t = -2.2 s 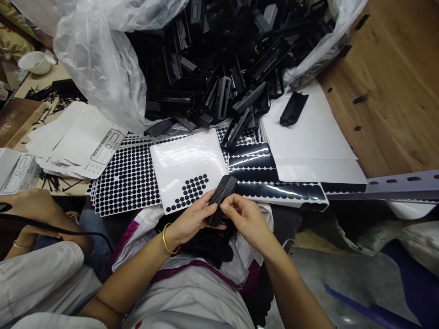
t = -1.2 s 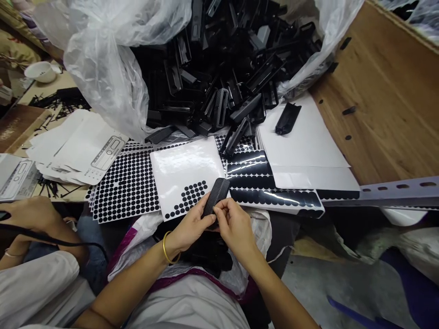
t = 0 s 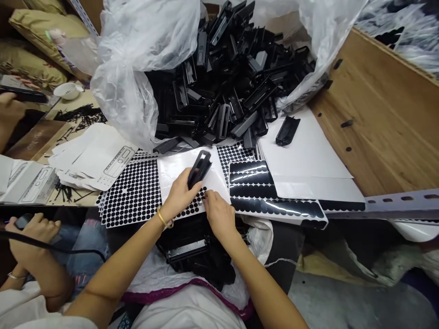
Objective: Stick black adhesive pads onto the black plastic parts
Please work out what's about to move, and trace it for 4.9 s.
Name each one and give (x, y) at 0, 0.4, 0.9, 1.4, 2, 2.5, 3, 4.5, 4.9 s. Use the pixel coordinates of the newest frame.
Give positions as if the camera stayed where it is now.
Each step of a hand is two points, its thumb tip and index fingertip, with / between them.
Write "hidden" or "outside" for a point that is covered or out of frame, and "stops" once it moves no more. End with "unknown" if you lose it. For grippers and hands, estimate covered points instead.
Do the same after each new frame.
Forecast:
black ribbed plastic part: (200, 169) (201, 176) (217, 201) (216, 201) (218, 213) (222, 225) (219, 229) hidden hidden
black ribbed plastic part: (196, 170) (193, 178) (195, 184) (195, 184) (195, 184) (195, 184) (195, 184) (196, 185) (210, 202)
left hand: (201, 180)/(202, 172) (197, 181)/(200, 182) (216, 200)/(219, 201) (215, 203)/(218, 202) (218, 205)/(222, 209) (224, 212)/(226, 202) (225, 216)/(227, 205) (197, 184)/(194, 192) (207, 196)/(208, 200)
right hand: (206, 198)/(203, 198) (210, 199)/(210, 204) (224, 202)/(223, 208) (223, 203)/(223, 209) (307, 219)/(305, 219) (248, 214)/(248, 222) (236, 208)/(238, 217) (205, 194)/(205, 195) (215, 198)/(216, 205)

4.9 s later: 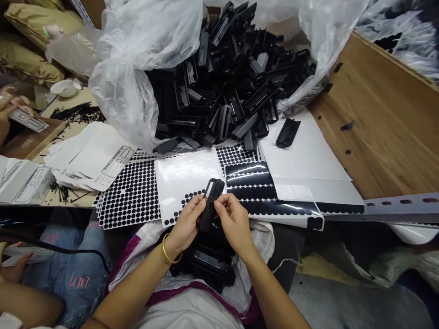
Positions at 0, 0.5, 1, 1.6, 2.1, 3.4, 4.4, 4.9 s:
black ribbed plastic part: (211, 204) (213, 206) (218, 220) (217, 227) (218, 229) (219, 235) (214, 232) (214, 235)
left hand: (209, 198)/(209, 202) (212, 202)/(212, 207) (221, 208)/(219, 216) (222, 214)/(224, 207) (223, 215)/(224, 210) (225, 221)/(226, 217) (226, 223)/(223, 219) (225, 221)/(222, 219)
right hand: (216, 200)/(217, 207) (225, 206)/(224, 208) (312, 224)/(306, 225) (240, 213)/(241, 222) (287, 219)/(286, 227) (237, 213)/(237, 221) (229, 213)/(229, 220) (229, 213)/(229, 219)

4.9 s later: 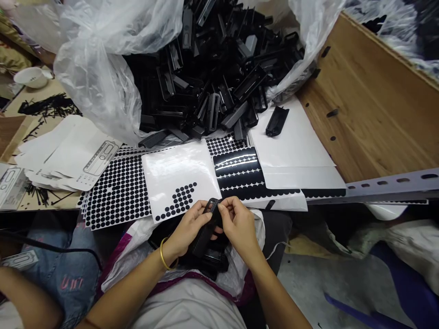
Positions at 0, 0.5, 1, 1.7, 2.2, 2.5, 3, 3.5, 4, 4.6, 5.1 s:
black ribbed plastic part: (206, 227) (207, 222) (202, 216) (205, 222) (205, 222) (205, 222) (205, 220) (210, 214) hidden hidden hidden
left hand: (217, 212)/(214, 210) (215, 202)/(215, 204) (213, 198)/(212, 201) (214, 203)/(214, 205) (215, 203)/(214, 206) (213, 203)/(213, 205) (218, 209)/(213, 206) (227, 206)/(221, 202) (221, 280)/(220, 234) (232, 284)/(223, 243) (165, 139)/(158, 134)
right hand: (220, 204)/(220, 210) (225, 202)/(228, 210) (234, 222)/(232, 230) (221, 201)/(223, 209) (221, 199)/(222, 208) (220, 199)/(220, 207) (219, 199)/(219, 205) (227, 195)/(225, 202) (246, 210)/(246, 211) (215, 204)/(217, 210) (201, 183)/(197, 184)

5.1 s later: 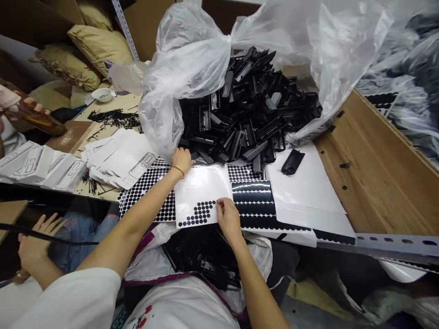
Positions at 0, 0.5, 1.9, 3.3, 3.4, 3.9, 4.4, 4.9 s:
black ribbed plastic part: (185, 157) (193, 190) (213, 225) (221, 241) (221, 241) (221, 242) (217, 241) hidden
left hand: (194, 161)/(189, 156) (201, 184)/(192, 189) (221, 205)/(224, 207) (231, 225)/(230, 225) (231, 225)/(231, 226) (234, 226)/(232, 227) (232, 232)/(229, 230) (222, 175)/(222, 171)
right hand: (218, 205)/(215, 204) (215, 204)/(214, 205) (264, 228)/(264, 227) (237, 226)/(239, 233) (237, 226)/(240, 233) (236, 225)/(238, 231) (232, 225)/(233, 230) (237, 224)/(239, 228)

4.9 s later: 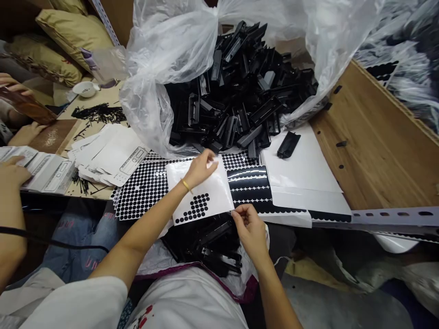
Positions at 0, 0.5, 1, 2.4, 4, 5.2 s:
black ribbed plastic part: hidden hidden (193, 159) (199, 193) hidden (242, 190)
left hand: (216, 163)/(216, 159) (197, 138)/(199, 137) (195, 164)/(195, 166) (198, 184)/(199, 190) unknown
right hand: (234, 211)/(236, 214) (216, 211)/(217, 215) (205, 206)/(203, 207) (244, 212)/(242, 208) (248, 211)/(245, 209) (236, 214)/(230, 218)

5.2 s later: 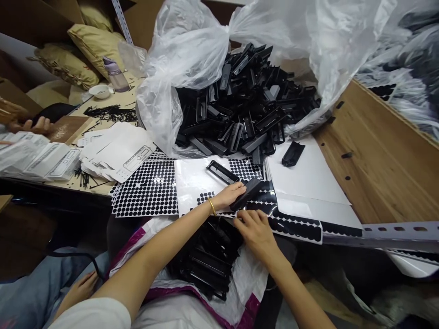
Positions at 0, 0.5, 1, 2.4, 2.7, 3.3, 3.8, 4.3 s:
black ribbed plastic part: (246, 194) (216, 210) (216, 215) (214, 221) hidden hidden hidden hidden
black ribbed plastic part: (223, 174) (223, 174) (223, 174) (223, 174) (223, 174) (206, 195) (217, 212) (217, 213)
left hand: (251, 186)/(242, 191) (218, 212)/(219, 204) (217, 216)/(220, 207) (211, 239)/(218, 209) (215, 189)/(224, 186) (209, 190)/(209, 194) (219, 208)/(218, 208) (219, 208)/(217, 211)
right hand: (239, 219)/(232, 223) (225, 217)/(226, 225) (219, 220)/(221, 229) (230, 219)/(232, 211) (226, 210)/(223, 211) (218, 199)/(217, 203) (224, 212)/(222, 216) (230, 215)/(231, 217)

